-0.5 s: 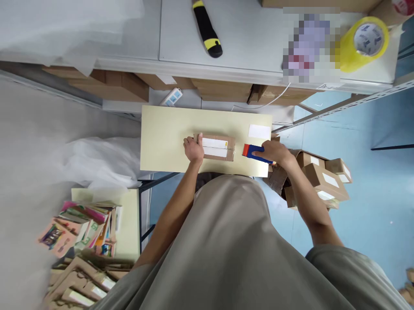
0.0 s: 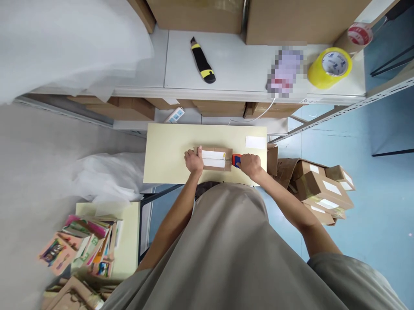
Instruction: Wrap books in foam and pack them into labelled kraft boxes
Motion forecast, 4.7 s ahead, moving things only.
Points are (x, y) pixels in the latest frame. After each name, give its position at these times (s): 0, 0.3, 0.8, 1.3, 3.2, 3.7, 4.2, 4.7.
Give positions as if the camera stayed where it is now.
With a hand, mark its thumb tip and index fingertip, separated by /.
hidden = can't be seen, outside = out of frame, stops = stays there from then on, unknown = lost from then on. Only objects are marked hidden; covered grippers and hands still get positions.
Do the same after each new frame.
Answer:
small kraft cardboard box: (213, 158) (214, 160) (214, 160) (214, 159) (188, 149) stops
orange and blue tape dispenser: (241, 161) (242, 162) (241, 161) (242, 163) hidden (227, 175) (227, 175) (226, 180)
left hand: (198, 146)/(195, 151) (199, 147)/(195, 152) (199, 147)/(196, 153) (199, 147)/(196, 152) (195, 169)/(193, 163) (209, 176)/(211, 171) (210, 179)/(214, 176) (208, 176)/(209, 176)

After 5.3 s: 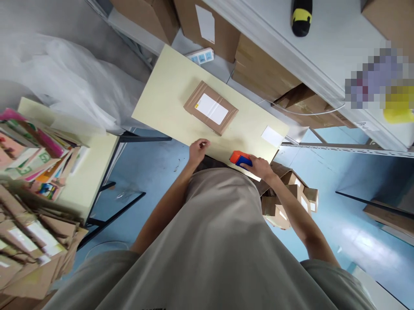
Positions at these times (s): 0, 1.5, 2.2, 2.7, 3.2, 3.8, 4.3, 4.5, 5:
small kraft cardboard box: (211, 108) hidden (222, 102) (225, 106) (225, 107) (232, 113) (215, 115) stops
orange and blue tape dispenser: (243, 160) (241, 150) (227, 142) (236, 152) (243, 141) (252, 129) (219, 136) (212, 138) (242, 151)
right hand: (239, 164)/(245, 157) (235, 155)/(243, 151) (221, 148)/(228, 143) (231, 157)/(238, 150) unknown

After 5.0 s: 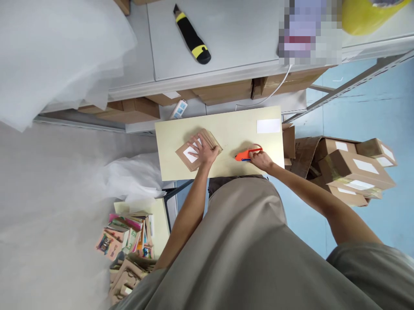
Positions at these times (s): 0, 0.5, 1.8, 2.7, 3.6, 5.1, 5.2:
small kraft cardboard box: (198, 150) (196, 151) (201, 151) (202, 155) (203, 157) (228, 144) (229, 145)
orange and blue tape dispenser: (248, 154) (231, 146) (235, 143) (229, 135) (234, 16) stops
left hand: (218, 148)/(200, 134) (218, 154)/(203, 135) (220, 163)/(221, 148) (223, 154)/(219, 138) (206, 132)/(206, 119) (209, 149)/(210, 152) (209, 148)/(210, 153)
right hand: (248, 159)/(249, 151) (234, 151)/(231, 147) (233, 150)/(237, 147) (230, 141)/(236, 135) (235, 102)/(237, 89) (250, 137)/(249, 145) (249, 137)/(250, 145)

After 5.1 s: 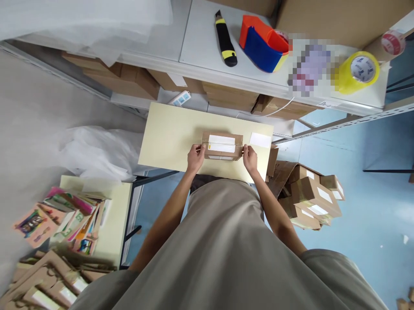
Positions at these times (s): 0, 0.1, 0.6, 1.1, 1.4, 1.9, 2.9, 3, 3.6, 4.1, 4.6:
small kraft cardboard box: (222, 146) (222, 147) (222, 151) (222, 146) (219, 143) (216, 145) (209, 146) stops
white shipping label: (261, 139) (261, 139) (261, 139) (261, 139) (261, 139) (261, 139) (261, 139) (259, 138) (261, 138) (265, 136) (247, 135)
left hand: (204, 145)/(203, 147) (204, 144)/(203, 149) (207, 147)/(202, 154) (205, 150)/(204, 153) (204, 154)/(203, 154) (220, 143)/(221, 132) (251, 143)/(248, 138) (251, 143)/(249, 139) (250, 141)/(250, 141) (247, 136)/(246, 138) (242, 131)/(242, 134)
right hand: (245, 144)/(242, 151) (243, 144)/(242, 152) (236, 146)/(241, 153) (239, 153)/(240, 155) (237, 157)/(236, 156) (257, 152)/(256, 151) (264, 144)/(264, 146) (265, 143)/(264, 146) (269, 143)/(267, 144) (261, 139)/(256, 140) (251, 137)/(247, 139)

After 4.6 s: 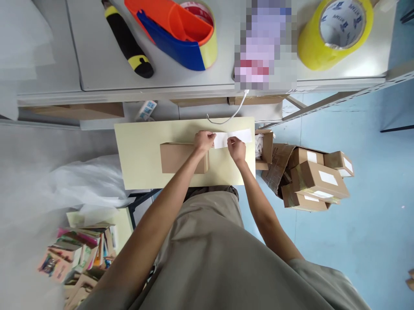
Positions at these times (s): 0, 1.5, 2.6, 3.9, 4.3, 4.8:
white shipping label: (222, 139) (216, 142) (236, 139) (218, 151) (207, 177) (205, 179)
left hand: (216, 135)/(217, 137) (207, 137)/(208, 143) (215, 148)/(218, 143) (195, 166)/(198, 166) (178, 169)/(184, 166) (184, 197)/(188, 198)
right hand: (228, 139)/(225, 141) (230, 132)/(231, 140) (257, 140)/(257, 143) (233, 155)/(237, 155) (224, 161)/(231, 167) (229, 164)/(235, 168)

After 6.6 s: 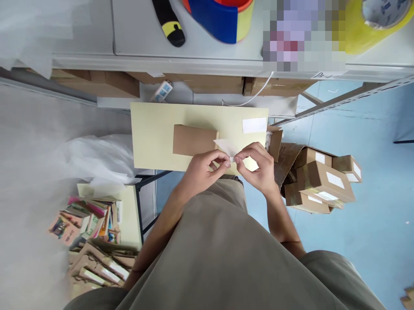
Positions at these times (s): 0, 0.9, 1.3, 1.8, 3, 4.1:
white shipping label: (232, 152) (341, 148) (335, 164) (340, 181) (245, 150) (186, 146)
label backing paper: hidden (234, 139) (280, 145) (294, 144) hidden hidden
left hand: (230, 160)/(229, 165) (235, 147)/(237, 147) (276, 147)/(276, 150) (289, 149)/(289, 148) (234, 152)/(229, 154) (162, 150)/(167, 151)
right hand: (237, 157)/(236, 162) (363, 157)/(347, 161) (359, 178)/(343, 180) (356, 192)/(341, 192) (233, 162)/(230, 164) (203, 152)/(209, 153)

